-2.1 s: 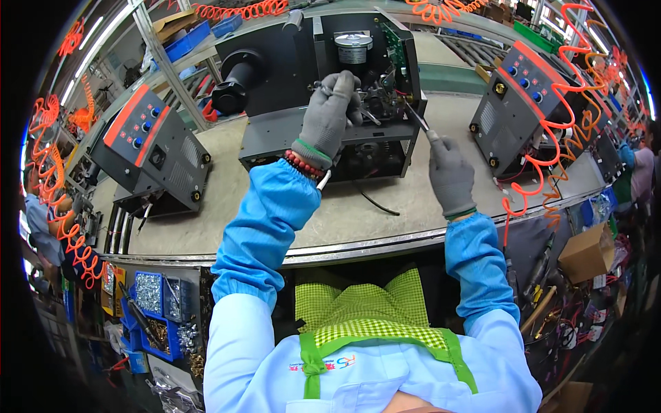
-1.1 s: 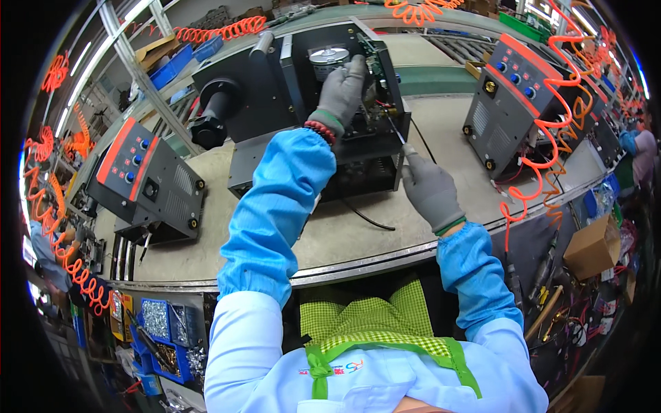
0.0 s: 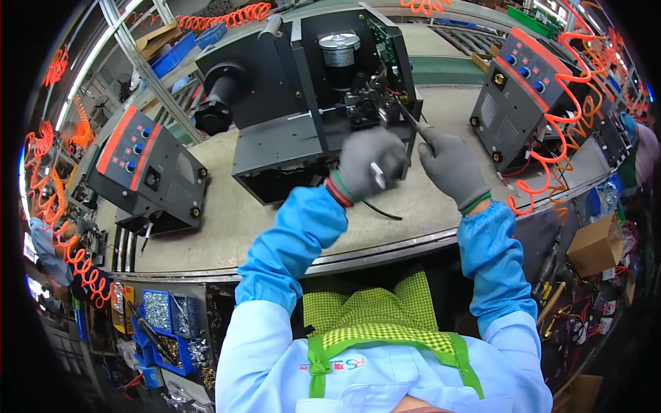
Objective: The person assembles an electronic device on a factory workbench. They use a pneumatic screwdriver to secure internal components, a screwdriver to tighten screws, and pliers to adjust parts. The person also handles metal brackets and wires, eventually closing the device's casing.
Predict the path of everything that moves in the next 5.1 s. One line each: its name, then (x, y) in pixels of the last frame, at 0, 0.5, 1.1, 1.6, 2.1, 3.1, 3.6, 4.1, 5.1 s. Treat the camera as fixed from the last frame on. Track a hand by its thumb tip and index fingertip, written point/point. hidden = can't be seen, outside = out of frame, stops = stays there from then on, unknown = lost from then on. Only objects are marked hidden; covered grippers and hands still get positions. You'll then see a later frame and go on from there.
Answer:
small silver wrench: (378, 173) (356, 77) (390, 138) (380, 164) (353, 84) (366, 147) (384, 157) (337, 92) (392, 140)
left hand: (403, 158)/(397, 150) (370, 60)/(380, 84) (401, 154)/(401, 147) (404, 159)/(408, 137) (364, 58)/(371, 77) (384, 124)/(381, 122) (385, 152)/(395, 143) (346, 67)/(370, 95) (401, 147)/(400, 139)
right hand: (423, 146)/(420, 129) (420, 149)/(418, 133) (421, 151)/(420, 132) (419, 148)/(420, 129) (419, 149)/(420, 131) (409, 154)/(411, 135) (409, 154)/(411, 141) (418, 151)/(418, 131) (421, 150)/(418, 130)

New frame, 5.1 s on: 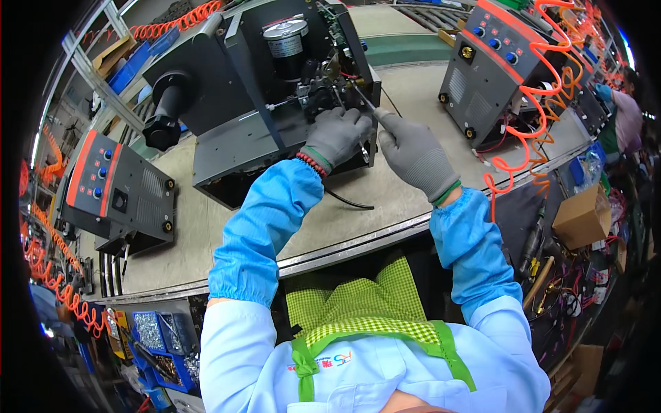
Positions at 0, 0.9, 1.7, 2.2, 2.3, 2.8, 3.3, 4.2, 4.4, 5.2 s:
small silver wrench: (352, 126) (306, 75) (355, 127) (285, 98) (293, 88) (327, 112) (353, 130) (357, 120) (355, 158) (450, 230)
large silver wrench: (372, 106) (372, 105) (372, 108) (372, 102) (371, 104) (369, 107) (367, 104) (370, 108) (405, 144) (480, 245)
left hand: (363, 133)/(361, 124) (324, 54)/(331, 82) (367, 135)/(360, 127) (286, 74)/(316, 95) (299, 63)/(321, 89) (352, 88)/(346, 96) (369, 128)/(363, 122) (360, 134)/(360, 126) (368, 167)/(369, 168) (469, 231)/(476, 231)
right hand: (383, 134)/(378, 113) (387, 134)/(381, 113) (383, 129)/(378, 110) (385, 127)/(380, 110) (384, 129)/(379, 111) (381, 132)/(379, 112) (379, 130)/(375, 116) (382, 134)/(373, 124) (415, 192)/(418, 163) (484, 263)/(480, 253)

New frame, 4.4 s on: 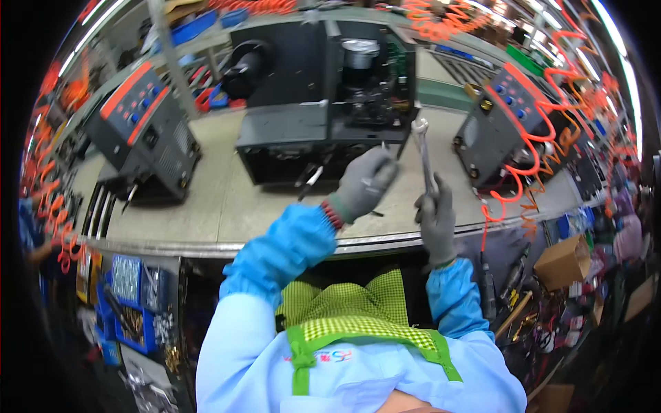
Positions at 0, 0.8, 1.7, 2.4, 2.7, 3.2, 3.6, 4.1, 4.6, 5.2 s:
small silver wrench: (377, 167) (441, 249) hidden (507, 268) stops
large silver wrench: (424, 160) (469, 257) hidden (504, 266) stops
left hand: (398, 166)/(395, 170) (463, 239)/(468, 244) (371, 55)/(372, 43) (333, 97)/(330, 90) (335, 92)/(331, 85) (349, 76)/(350, 76) (361, 97)/(379, 83) (410, 239)/(418, 232) (362, 255)/(368, 248) (394, 282)/(402, 276)
right hand: (426, 198)/(432, 176) (472, 273)/(469, 266) (497, 233)/(501, 224) (367, 113)/(359, 87) (368, 119)/(359, 91) (355, 123)/(362, 95) (517, 256)/(522, 242) (482, 296)/(479, 283) (532, 308)/(539, 298) (484, 370)/(490, 374)

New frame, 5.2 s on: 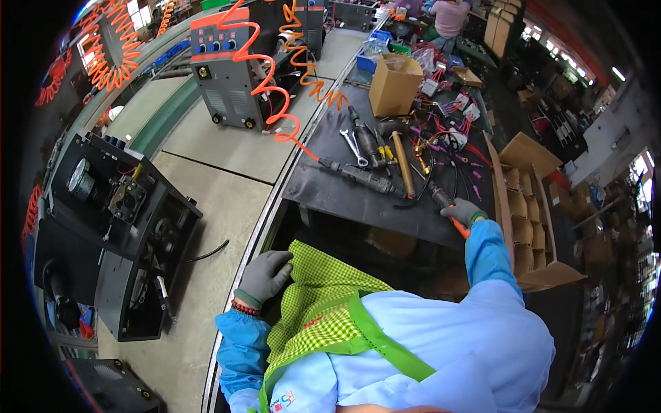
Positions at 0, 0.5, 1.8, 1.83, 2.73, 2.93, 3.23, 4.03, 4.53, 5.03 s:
orange and black electric screwdriver: (452, 214) (422, 190) (189, 241) (188, 241) (188, 238) (202, 220) (204, 211) (286, 189) (437, 176) hidden
left hand: (290, 269)/(290, 257) (264, 251)/(260, 236) (131, 211)/(139, 202) (132, 211)/(140, 202) (131, 206)/(144, 203) (145, 188)/(154, 185) (147, 179)/(156, 175) (201, 219)/(212, 212) (272, 289)/(273, 283) (236, 377)/(224, 374)
right hand: (442, 214)/(452, 209) (437, 181)/(408, 179) (195, 221)/(182, 252) (194, 220)/(181, 252) (175, 214)/(172, 248) (199, 192)/(187, 231) (204, 181)/(188, 221) (306, 162)/(284, 184) (427, 154)/(440, 138) (231, 204)/(218, 191)

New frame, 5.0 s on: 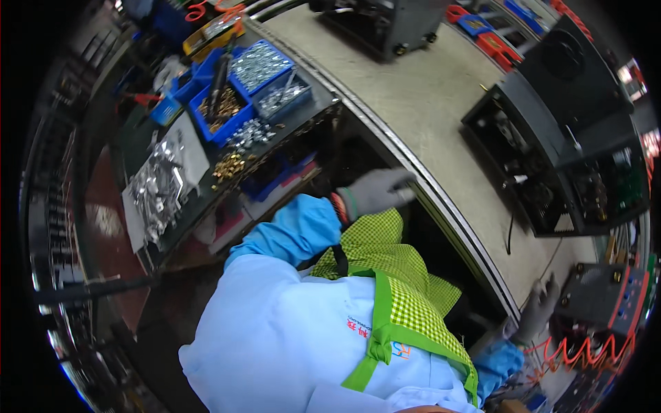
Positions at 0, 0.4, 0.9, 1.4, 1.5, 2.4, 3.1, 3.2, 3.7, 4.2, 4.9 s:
bent silver metal strip: hidden hidden hidden hidden hidden (146, 140) (485, 280) (503, 287) (510, 260) (508, 249) (508, 249)
black rubber hose: (510, 232) (510, 232) (510, 232) (510, 232) (510, 232) (510, 232) (510, 232) (510, 243) hidden hidden (467, 179)
left hand: (410, 196)/(412, 179) (242, 135)/(237, 132) (202, 136)/(200, 128) (162, 159)/(162, 156) (164, 162)/(164, 159) (144, 129)/(146, 128) (502, 253)/(500, 259) (517, 232)/(519, 232) (498, 205)/(498, 194) (513, 202)/(508, 203) (515, 218)/(518, 213)
right hand: (540, 289)/(552, 280) (481, 232)/(482, 227) (486, 227)/(487, 223) (485, 228)/(486, 223) (485, 228)/(486, 224) (480, 240)/(485, 229) (505, 281)/(513, 272) (518, 291)/(525, 283) (524, 272)/(528, 268) (526, 228)/(531, 222) (539, 225)/(533, 225)

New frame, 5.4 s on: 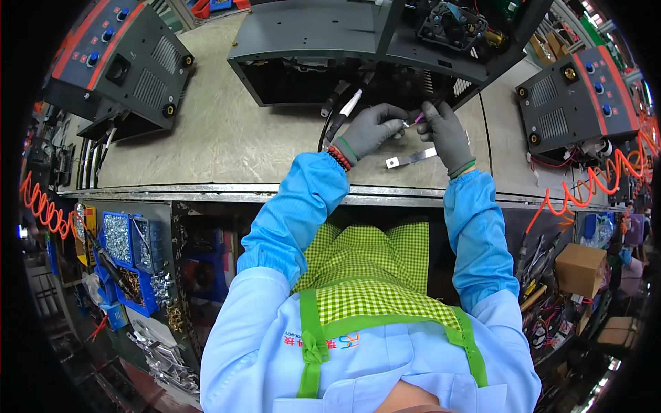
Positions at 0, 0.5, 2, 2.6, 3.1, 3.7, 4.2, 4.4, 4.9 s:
bent silver metal strip: (421, 156) (421, 156) (402, 211) (378, 209) (392, 209) (421, 137) (440, 122) (443, 113) (393, 103)
small silver bolt: (404, 124) (400, 125) (395, 136) (417, 144) (429, 156) (488, 152) (448, 117) (450, 109) (397, 98)
left hand: (401, 124)/(406, 118) (405, 117)/(407, 120) (390, 138)/(393, 130) (413, 147)/(408, 139) (431, 144)/(433, 163) (486, 174)/(472, 155) (448, 133)/(437, 120) (452, 127)/(440, 113) (401, 113)/(387, 107)
right hand: (426, 104)/(423, 111) (414, 97)/(416, 109) (419, 199)/(410, 185) (396, 204)/(385, 187) (406, 205)/(397, 191) (437, 221)/(432, 205) (438, 216)/(440, 200) (456, 170)/(456, 155) (437, 119)/(432, 113)

